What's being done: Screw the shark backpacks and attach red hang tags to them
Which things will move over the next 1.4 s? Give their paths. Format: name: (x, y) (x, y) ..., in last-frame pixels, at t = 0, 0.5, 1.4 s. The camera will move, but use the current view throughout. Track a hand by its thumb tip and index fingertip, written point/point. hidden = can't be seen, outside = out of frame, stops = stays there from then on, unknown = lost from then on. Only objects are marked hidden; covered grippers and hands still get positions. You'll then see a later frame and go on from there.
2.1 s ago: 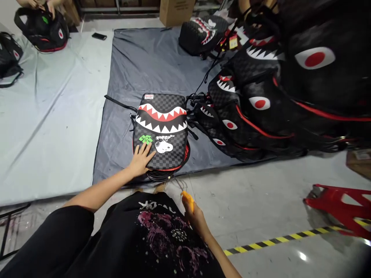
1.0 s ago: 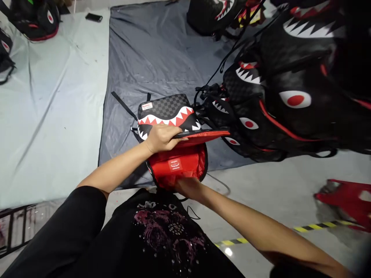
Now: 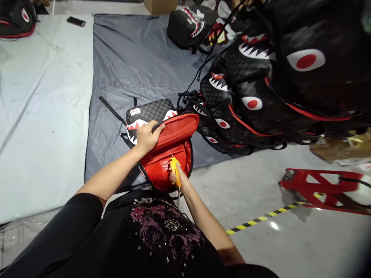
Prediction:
yellow corded hand tool: (175, 169) (199, 176) (169, 160)
right hand: (178, 160)/(171, 170) (191, 177)/(197, 184) (168, 159)/(168, 159)

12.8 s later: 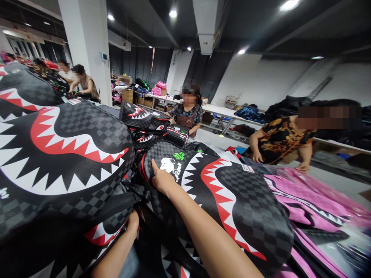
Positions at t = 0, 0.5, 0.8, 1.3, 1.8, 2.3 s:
stack of black checkered shark backpacks: (217, 202) (215, 198) (215, 202) (215, 209) (205, 205) (202, 243)
right hand: (155, 181)/(154, 160) (185, 183)/(182, 164) (189, 200)/(183, 184) (145, 251)/(139, 231) (157, 252)/(151, 236) outside

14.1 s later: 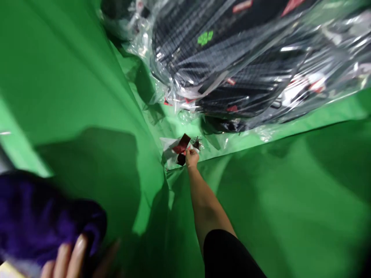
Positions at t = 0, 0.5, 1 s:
red hang tag: (183, 144) (133, 235) hidden

